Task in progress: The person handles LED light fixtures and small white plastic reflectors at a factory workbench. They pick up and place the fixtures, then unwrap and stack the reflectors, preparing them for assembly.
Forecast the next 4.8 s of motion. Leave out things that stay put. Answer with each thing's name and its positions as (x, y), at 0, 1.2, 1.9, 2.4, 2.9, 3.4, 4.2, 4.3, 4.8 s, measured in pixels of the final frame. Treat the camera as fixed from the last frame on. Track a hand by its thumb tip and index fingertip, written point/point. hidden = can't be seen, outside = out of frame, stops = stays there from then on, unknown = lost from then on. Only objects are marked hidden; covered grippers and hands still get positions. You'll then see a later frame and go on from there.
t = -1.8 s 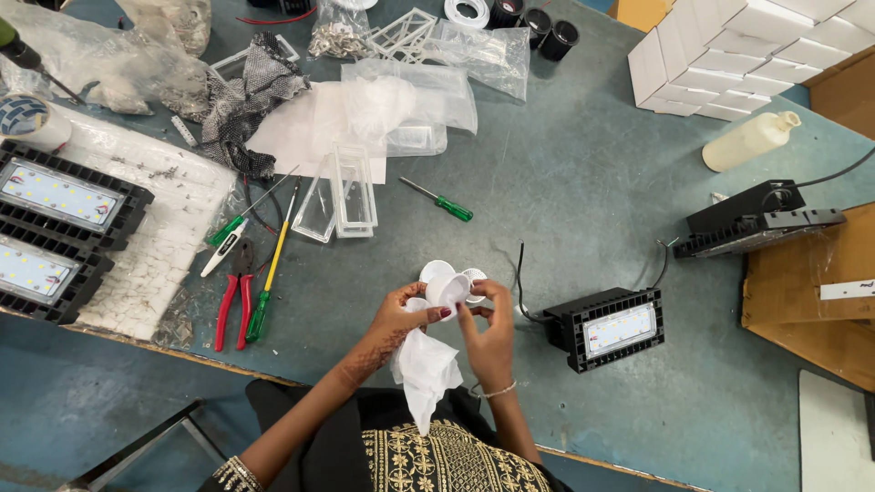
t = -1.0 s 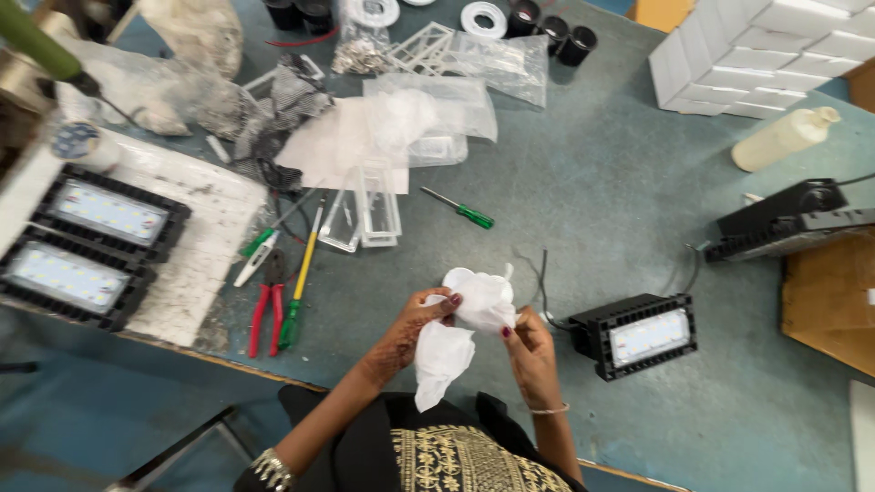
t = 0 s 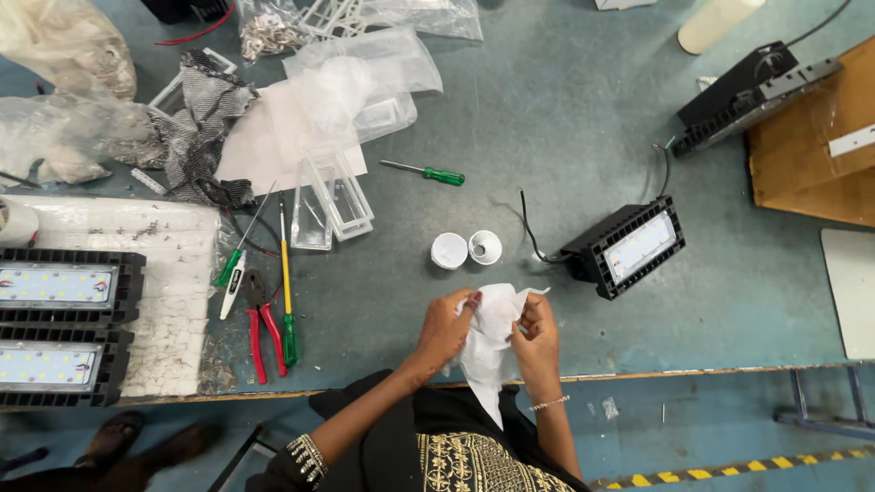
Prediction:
white plastic reflector cup: (503, 314) (489, 247) stops
white plastic reflector cup: (448, 250) (448, 250) (454, 267) (508, 304) (557, 270) (583, 277) (627, 265) (633, 267) (651, 281)
bunch of white tissue wrappers: (487, 344) (496, 336) (499, 359) (493, 349) (531, 328) (553, 340) (589, 331) (591, 338) (595, 347)
left hand: (480, 295)/(477, 295) (471, 326)/(467, 328) (471, 336)/(467, 329) (466, 322)/(462, 314) (509, 295)/(509, 287) (558, 290)/(556, 284) (613, 274)/(601, 268) (619, 280)/(604, 278) (616, 282)/(609, 292)
right hand: (507, 320)/(515, 294) (497, 267)/(498, 262) (464, 287)/(461, 283) (526, 328)/(515, 319) (550, 286)/(556, 282) (581, 306)/(578, 294) (655, 288)/(655, 285) (677, 280)/(670, 280) (651, 295)/(666, 262)

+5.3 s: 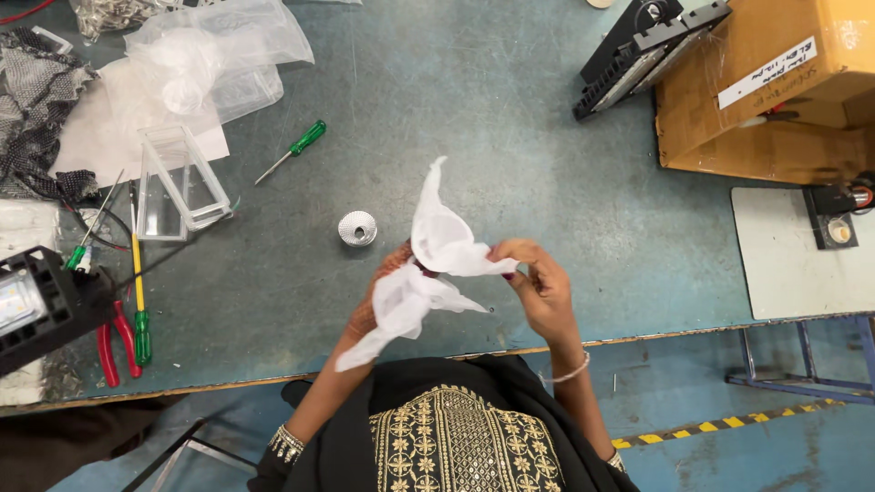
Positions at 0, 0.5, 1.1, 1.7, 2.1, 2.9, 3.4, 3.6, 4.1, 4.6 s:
white plastic reflector cup: (443, 242) (460, 277) (429, 294) (405, 248) (351, 225) stops
white plastic reflector cup: (419, 248) (419, 248) (419, 248) (419, 248) (419, 248) (421, 257) (412, 245) (395, 248) (383, 248) (373, 242)
bunch of white tissue wrappers: (403, 303) (422, 334) (408, 333) (337, 293) (328, 297) (358, 315) (374, 323) (374, 325) (368, 332) (353, 324)
left hand: (435, 261)/(439, 272) (442, 259)/(447, 272) (422, 271)/(428, 285) (310, 269)/(306, 270) (296, 274)/(290, 284) (343, 276)/(340, 263) (374, 259)/(382, 249) (387, 264)/(390, 254) (384, 271)/(388, 253) (364, 273)/(375, 264)
right hand: (504, 271)/(501, 261) (484, 269)/(491, 277) (442, 293)/(439, 271) (428, 242)/(437, 235) (376, 218)/(385, 215) (431, 246)/(439, 240) (432, 238)/(440, 239) (413, 242)/(421, 241) (393, 261)/(404, 241) (396, 265)/(399, 260)

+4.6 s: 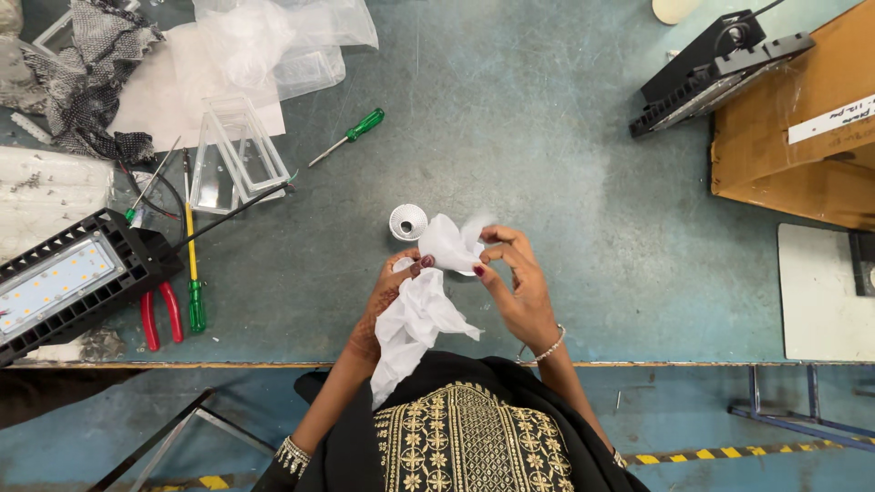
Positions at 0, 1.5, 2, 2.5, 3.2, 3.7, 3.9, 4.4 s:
white plastic reflector cup: (451, 245) (448, 247) (444, 251) (415, 213) (408, 222) stops
white plastic reflector cup: hidden hidden hidden (475, 252) (464, 257) (458, 258) (458, 262) (454, 267)
bunch of white tissue wrappers: (414, 323) (435, 302) (421, 280) (321, 252) (378, 299) (406, 315) (405, 316) (394, 309)
left hand: (432, 273)/(440, 264) (439, 251)/(432, 262) (406, 237)/(412, 242) (269, 226)/(283, 227) (366, 256)/(370, 238) (424, 270)/(422, 247) (420, 271)/(420, 248) (404, 273)/(405, 266)
right hand: (475, 271)/(477, 266) (486, 265)/(478, 258) (448, 250)/(446, 247) (415, 232)/(418, 225) (469, 249)/(476, 244) (469, 251)/(472, 255) (467, 255)/(470, 252) (455, 284)/(454, 265)

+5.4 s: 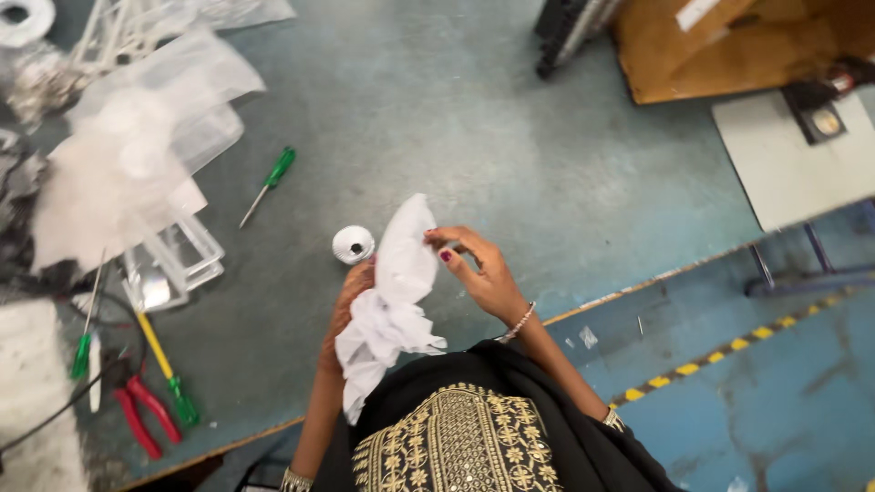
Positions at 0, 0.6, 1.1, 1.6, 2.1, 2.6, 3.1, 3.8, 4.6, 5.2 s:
white plastic reflector cup: (407, 260) (348, 256) (361, 237) (353, 241) stops
bunch of white tissue wrappers: (379, 339) (366, 323) (302, 303) (344, 316) (377, 297) (426, 237) (347, 250) (361, 284) (353, 268) (408, 256)
left hand: (376, 266)/(389, 270) (325, 275)/(338, 272) (259, 291)/(273, 296) (326, 274)/(334, 276) (333, 245)/(339, 242) (436, 280)/(363, 216) (348, 249)/(321, 222) (330, 253)/(361, 218) (324, 257)/(365, 221) (388, 264)/(405, 246)
right hand: (443, 253)/(434, 235) (367, 259)/(366, 251) (373, 228)/(384, 231) (326, 260)/(311, 236) (363, 312)/(329, 234) (414, 218)/(395, 203) (352, 267)/(349, 220) (341, 262)/(337, 259) (324, 284)/(330, 268) (394, 233)/(378, 231)

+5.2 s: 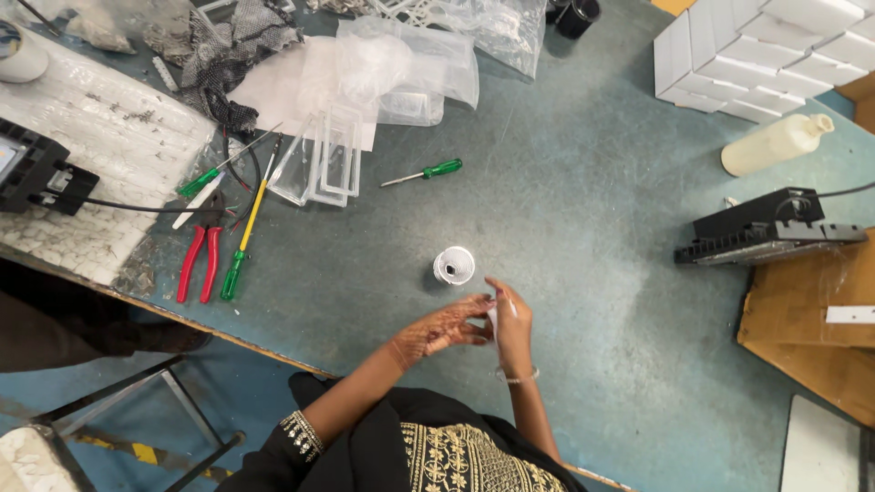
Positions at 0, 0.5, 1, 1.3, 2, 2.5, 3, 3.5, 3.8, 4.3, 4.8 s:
bunch of white tissue wrappers: (496, 314) (519, 358) (516, 357) (518, 344) (524, 337) (545, 383) (551, 384) (618, 443) (664, 460) (560, 394) (521, 375)
tissue-wrapped bundle of clear lenses: (369, 71) (369, 71) (370, 55) (370, 36) (499, 292) (513, 333) (521, 340) (510, 335) (402, 270) (474, 361) (474, 356)
thin translucent wrapping sheets: hidden hidden hidden hidden hidden hidden hidden (563, 396) (657, 399) (544, 342) (477, 384)
left hand: (475, 307)/(490, 302) (385, 105)/(366, 71) (386, 89)/(382, 56) (379, 59)/(370, 44) (489, 288)/(498, 285) (492, 312)/(499, 313) (512, 334)/(516, 320) (468, 321)/(485, 294) (395, 270)/(397, 249) (474, 350)/(481, 337) (464, 362)/(473, 356)
right hand: (502, 289)/(488, 277) (521, 332)/(507, 332) (517, 334)/(505, 335) (517, 321)/(506, 324) (518, 322)/(526, 295) (548, 354)/(534, 346) (543, 363)/(534, 363) (606, 427)/(594, 427) (664, 431)/(651, 431) (552, 369)/(546, 355) (510, 351)/(500, 350)

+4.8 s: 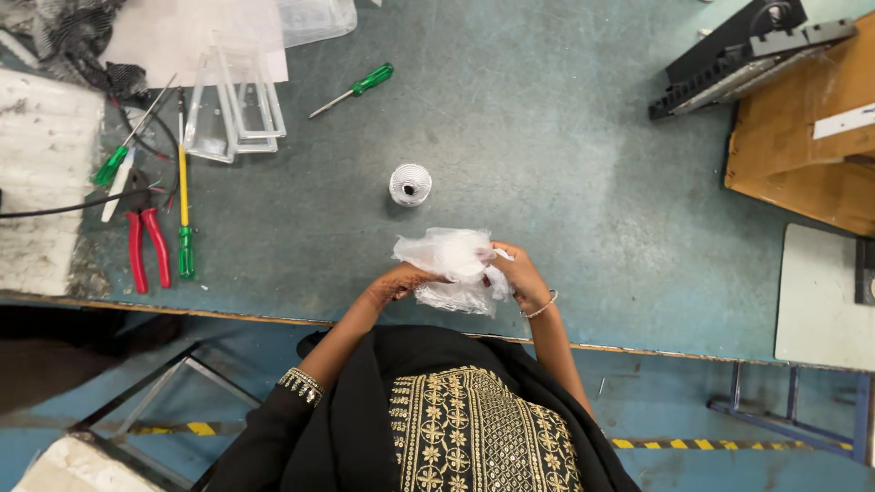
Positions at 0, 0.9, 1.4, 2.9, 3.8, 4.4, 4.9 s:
bunch of white tissue wrappers: (499, 273) (496, 247) (496, 235) (534, 240) (520, 245) (664, 263) (596, 273)
tissue-wrapped bundle of clear lenses: (448, 267) (458, 244) (464, 239) (469, 240) (472, 248) (398, 251) (460, 242)
thin translucent wrapping sheets: (458, 292) hidden hidden (514, 279) (497, 269) (618, 256) (555, 273)
left hand: (445, 276)/(455, 268) (465, 250)/(474, 245) (465, 243)/(472, 240) (459, 240)/(472, 226) (476, 243)/(471, 212) (397, 252)/(400, 233) (461, 240)/(463, 224)
right hand: (482, 253)/(474, 254) (480, 243)/(485, 246) (477, 235)/(481, 239) (524, 238)/(522, 237) (501, 236)/(502, 243) (649, 236)/(642, 243) (581, 250)/(571, 252)

